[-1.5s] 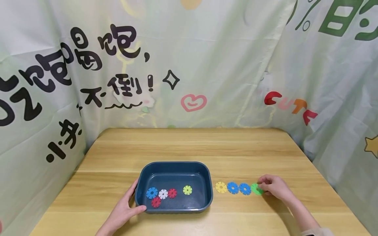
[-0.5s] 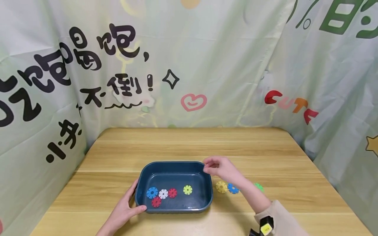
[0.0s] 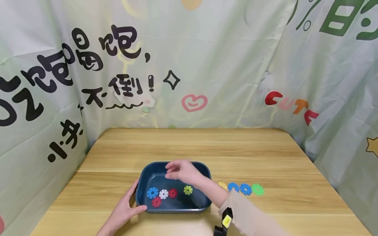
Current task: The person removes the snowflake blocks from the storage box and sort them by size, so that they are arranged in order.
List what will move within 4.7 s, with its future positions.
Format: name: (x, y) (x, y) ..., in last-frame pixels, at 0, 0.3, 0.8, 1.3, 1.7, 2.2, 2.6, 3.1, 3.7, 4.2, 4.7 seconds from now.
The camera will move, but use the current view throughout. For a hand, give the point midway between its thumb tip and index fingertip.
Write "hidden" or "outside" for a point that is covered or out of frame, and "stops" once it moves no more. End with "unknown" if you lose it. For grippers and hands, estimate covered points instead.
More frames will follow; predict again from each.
large blue snowflake block: (152, 193) (152, 193) (152, 193) (150, 193) (150, 193) (151, 194) (153, 192) (159, 178) (192, 166) (230, 166) (256, 175)
right hand: (168, 174) (155, 180) (149, 187) (150, 193) (151, 196) (153, 196) (155, 191) (162, 177) (196, 165) (235, 165) (261, 173)

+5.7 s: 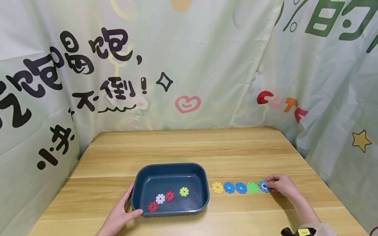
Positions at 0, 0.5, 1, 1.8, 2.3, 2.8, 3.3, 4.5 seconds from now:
small yellow-green snowflake block: (184, 191) (184, 191) (184, 191) (184, 191) (184, 191) (184, 191) (183, 192) (182, 181)
right hand: (271, 184) (271, 185) (265, 176) (220, 163) (187, 177) (183, 185) (185, 193) (186, 182)

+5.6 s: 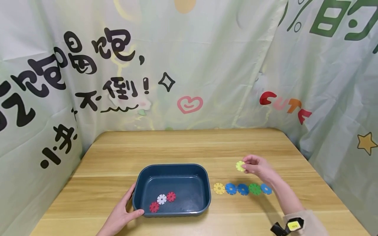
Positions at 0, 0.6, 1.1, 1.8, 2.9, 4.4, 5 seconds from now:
small yellow-green snowflake block: (240, 166) (271, 176) (277, 187) stops
right hand: (246, 166) (277, 177) (284, 188) (283, 187) (214, 173) (173, 197) (176, 197)

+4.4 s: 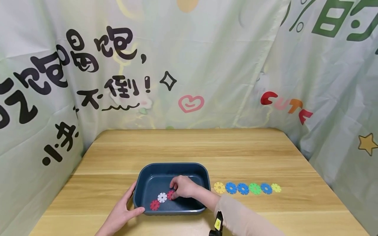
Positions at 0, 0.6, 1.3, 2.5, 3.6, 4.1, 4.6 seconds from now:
small red snowflake block: (171, 195) (172, 195) (180, 182) (250, 169) (287, 187) stops
right hand: (173, 195) (176, 196) (184, 182) (256, 170) (292, 188) (293, 189) (289, 180)

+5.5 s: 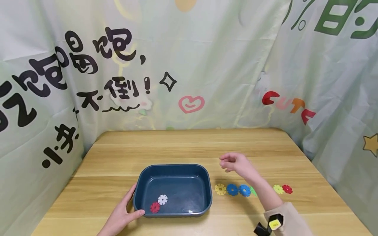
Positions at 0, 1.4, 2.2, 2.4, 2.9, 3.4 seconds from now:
small white snowflake block: (162, 199) (162, 199) (164, 199) (164, 198) (167, 189) (187, 176)
right hand: (223, 162) (167, 196) (168, 201) (169, 198) (172, 188) (192, 176)

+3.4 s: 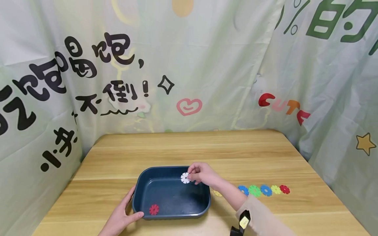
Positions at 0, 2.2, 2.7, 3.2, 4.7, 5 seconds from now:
small white snowflake block: (185, 178) hidden hidden (294, 189) stops

